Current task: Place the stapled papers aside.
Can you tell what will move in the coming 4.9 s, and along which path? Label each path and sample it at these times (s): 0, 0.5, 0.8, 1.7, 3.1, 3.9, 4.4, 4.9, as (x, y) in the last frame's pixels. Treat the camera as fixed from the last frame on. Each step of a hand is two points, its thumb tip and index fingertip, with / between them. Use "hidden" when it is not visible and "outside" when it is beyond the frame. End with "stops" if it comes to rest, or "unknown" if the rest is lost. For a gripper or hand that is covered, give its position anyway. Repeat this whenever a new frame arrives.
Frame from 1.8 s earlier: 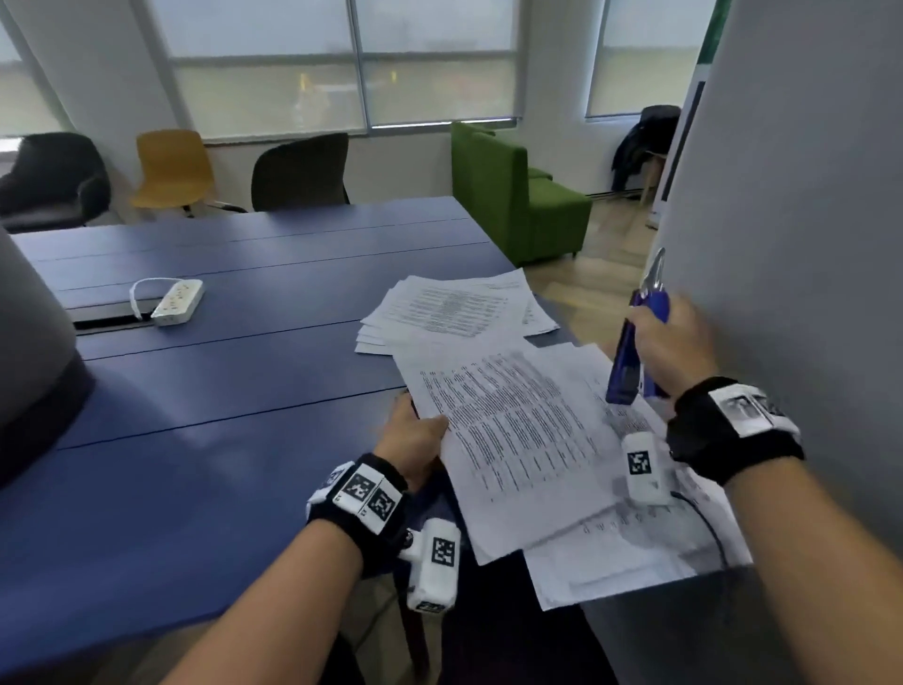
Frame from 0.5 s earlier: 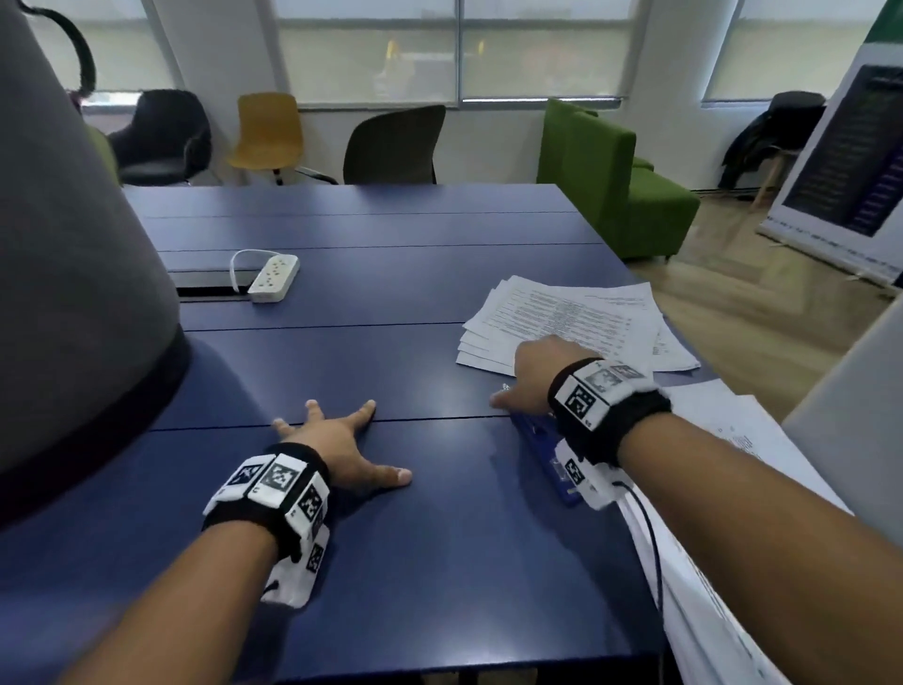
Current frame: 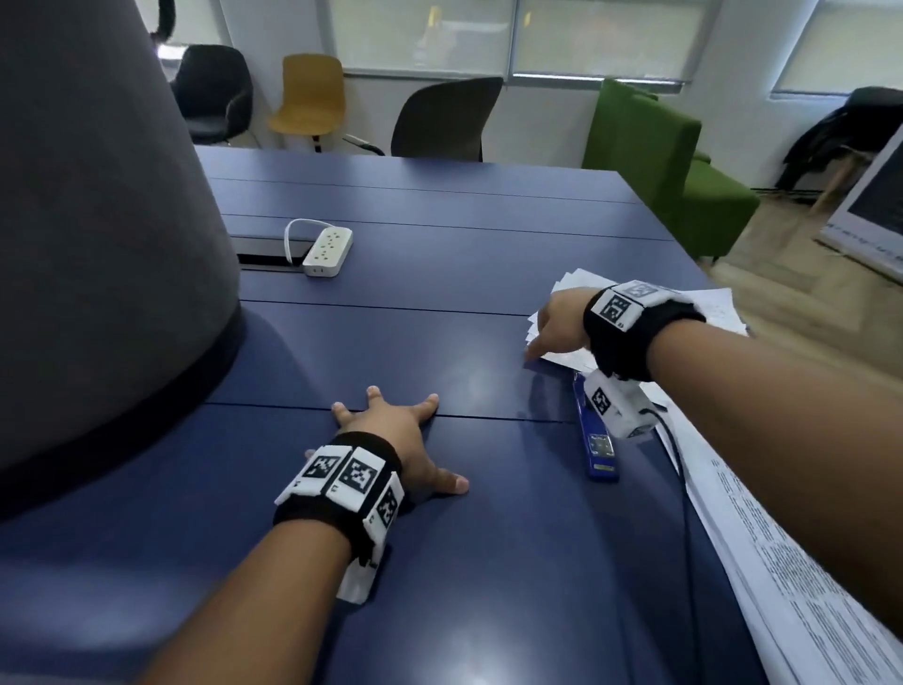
blue stapler: (595, 429) (595, 429) (595, 429) (591, 429) (610, 433) (500, 499) (508, 535) (554, 470)
set of printed papers: (663, 304) (654, 300) (615, 250) (458, 507) (488, 478) (433, 493) stops
left hand: (474, 490)/(437, 394) (472, 488)/(436, 393) (467, 476)/(425, 392) (334, 476)/(336, 481) (387, 381)/(412, 414) (420, 469)/(403, 430) (421, 466)/(408, 429) (415, 464)/(398, 427)
right hand: (526, 360)/(552, 343) (555, 369)/(567, 362) (596, 271)/(611, 235) (566, 421)/(580, 408) (632, 440)/(614, 419) (499, 515)/(465, 469) (485, 499)/(453, 456) (536, 435)/(502, 387)

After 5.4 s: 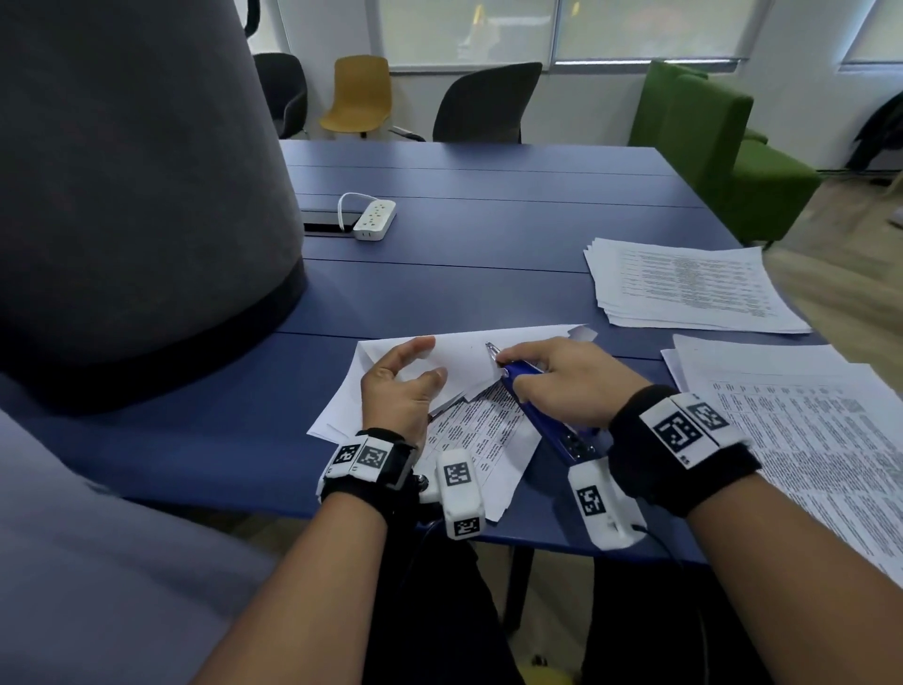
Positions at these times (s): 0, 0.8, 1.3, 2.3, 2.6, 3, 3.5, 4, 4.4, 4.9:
blue stapler: (543, 410) (540, 410) (544, 403) (521, 368) (515, 361) (548, 407) stops
right hand: (519, 375)/(492, 353) (519, 377)/(489, 361) (518, 377)/(490, 361) (513, 379)/(490, 344) (505, 371)/(509, 354) (517, 363)/(509, 341) (521, 362)/(494, 354) (511, 378)/(480, 358) (520, 371)/(490, 366) (516, 370)/(497, 377)

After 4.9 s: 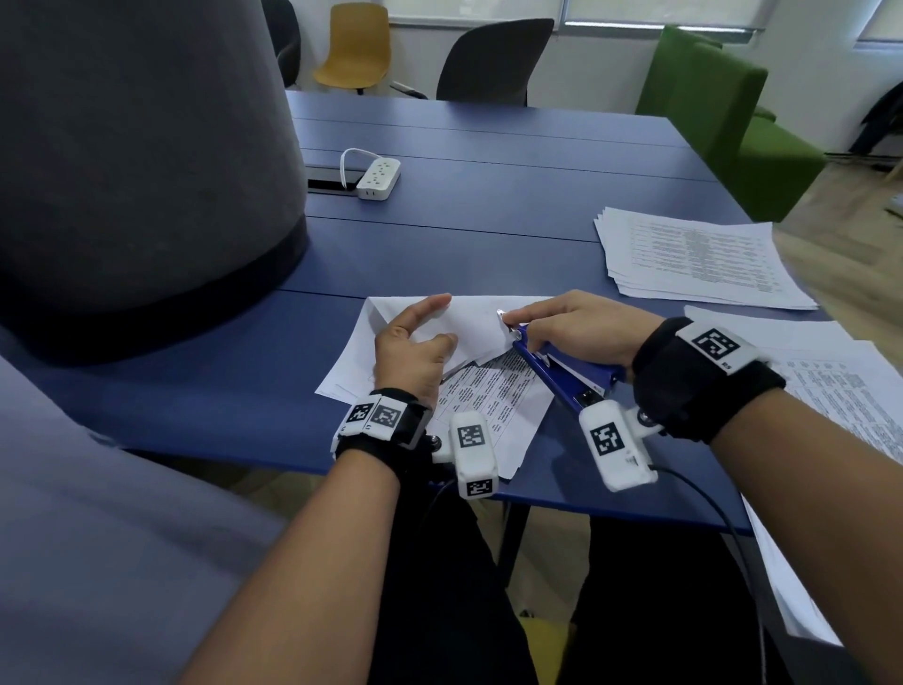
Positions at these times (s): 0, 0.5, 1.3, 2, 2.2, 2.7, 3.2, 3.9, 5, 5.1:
blue stapler: (559, 371) (560, 368) (522, 325) (586, 332) (608, 370) (561, 408) (539, 448) (525, 434) (502, 364) (531, 404)
set of printed papers: (466, 370) (467, 371) (469, 373) (485, 367) (491, 380) (476, 384) (509, 460) (501, 458) (509, 431) (512, 438)
left hand: (456, 341)/(448, 297) (458, 340)/(446, 296) (461, 342)/(452, 296) (475, 344)/(468, 295) (463, 290)/(445, 314) (466, 247)/(474, 268) (445, 345)/(467, 350) (447, 352)/(473, 356) (456, 381)/(462, 346) (459, 383)/(465, 348)
right hand: (529, 333)/(508, 340) (530, 331)/(498, 314) (525, 330)/(529, 334) (560, 293)/(562, 285) (605, 310)/(588, 294) (544, 359)/(531, 310) (521, 395)/(504, 354) (504, 381)/(488, 340) (488, 356)/(468, 326) (493, 358)/(476, 328)

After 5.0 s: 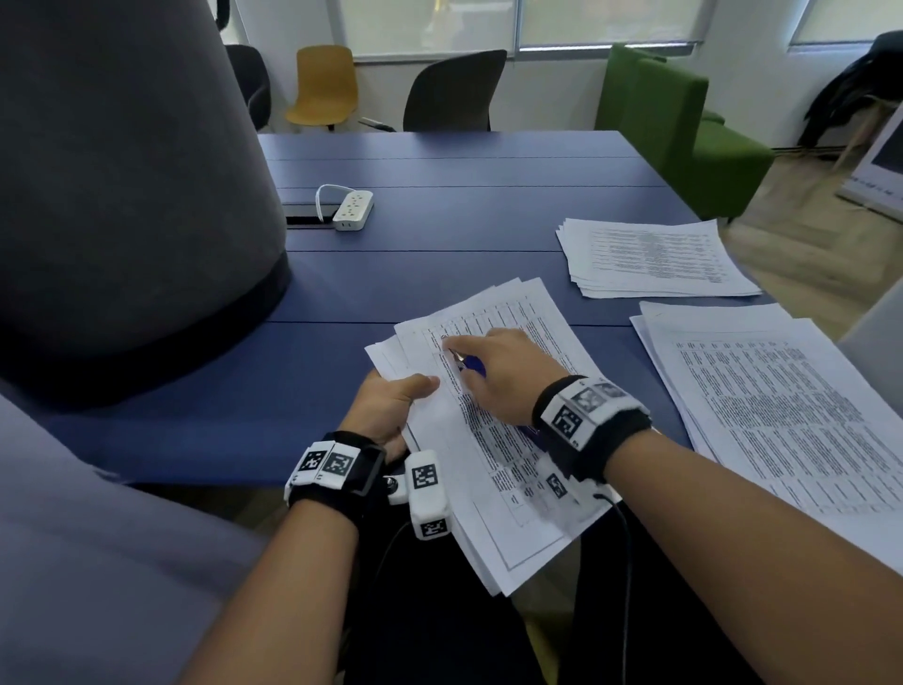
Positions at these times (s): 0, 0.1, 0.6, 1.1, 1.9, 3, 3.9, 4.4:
blue stapler: (478, 370) (508, 404) (503, 400) (501, 396) (474, 358) (476, 379) (333, 631) (346, 642)
set of printed papers: (491, 431) (494, 437) (498, 441) (494, 430) (500, 411) (477, 442) (515, 418) (515, 418)
left hand: (438, 389)/(441, 357) (441, 391)/(444, 359) (441, 392)/(448, 362) (438, 393)/(445, 363) (440, 383)/(435, 350) (380, 384)/(376, 373) (194, 462)/(240, 429) (195, 468)/(240, 428)
right hand: (464, 363)/(444, 338) (469, 365)/(451, 340) (469, 374)/(460, 345) (464, 363)/(442, 331) (461, 353)/(438, 322) (454, 371)/(423, 338) (280, 582)/(279, 540) (294, 590)/(288, 570)

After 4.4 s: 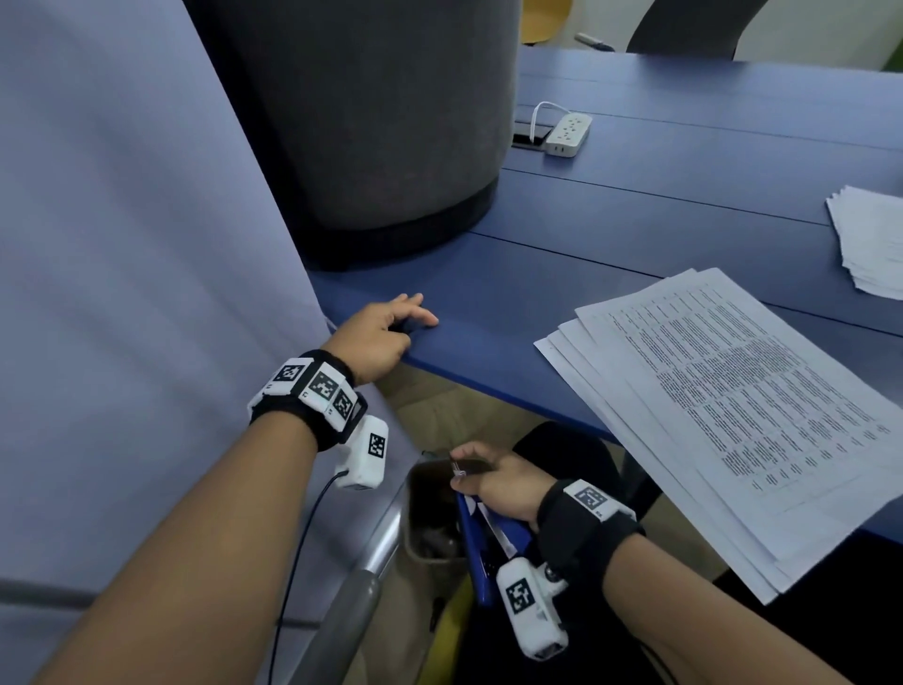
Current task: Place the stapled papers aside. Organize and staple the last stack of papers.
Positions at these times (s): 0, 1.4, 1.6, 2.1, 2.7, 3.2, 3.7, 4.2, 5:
blue stapler: (483, 540) outside outside outside outside outside outside outside outside
set of printed papers: (731, 403) (738, 406) (802, 370) outside outside outside (823, 408) (791, 423) (787, 431)
left hand: (396, 346)/(439, 323) (627, 353)/(639, 260) (680, 319)/(715, 168) (784, 210)/(666, 114) (827, 238)/(838, 177) (822, 252)/(824, 252) (705, 290)/(729, 282) (678, 327)/(709, 310) (680, 329)/(667, 261)
right hand: (451, 478)/(446, 459) outside outside outside outside outside outside outside outside

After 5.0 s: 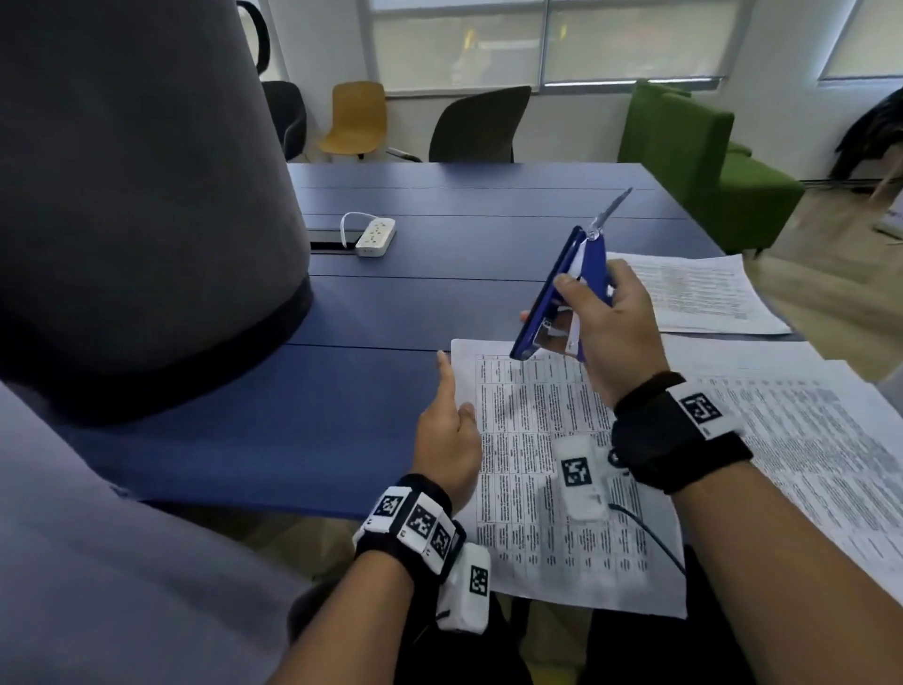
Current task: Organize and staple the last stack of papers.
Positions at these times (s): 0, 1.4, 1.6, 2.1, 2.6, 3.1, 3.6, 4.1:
blue stapler: (570, 290) (552, 272) (713, 210) outside (798, 428) (744, 407) (671, 385) hidden
set of printed papers: (557, 473) (598, 507) (602, 472) (728, 437) (780, 473) stops
left hand: (468, 402)/(443, 346) (519, 393)/(489, 314) (526, 362)/(531, 317) (632, 356)/(595, 331) (642, 425)/(677, 411) (501, 361)/(510, 356) (464, 363)/(472, 352) (451, 353)/(457, 339)
right hand: (558, 275)/(570, 280) (539, 229)/(538, 260) (710, 136)/(677, 157) outside (734, 397)/(757, 427) (730, 386)/(743, 389) (661, 354)/(663, 355) (564, 328)/(575, 336)

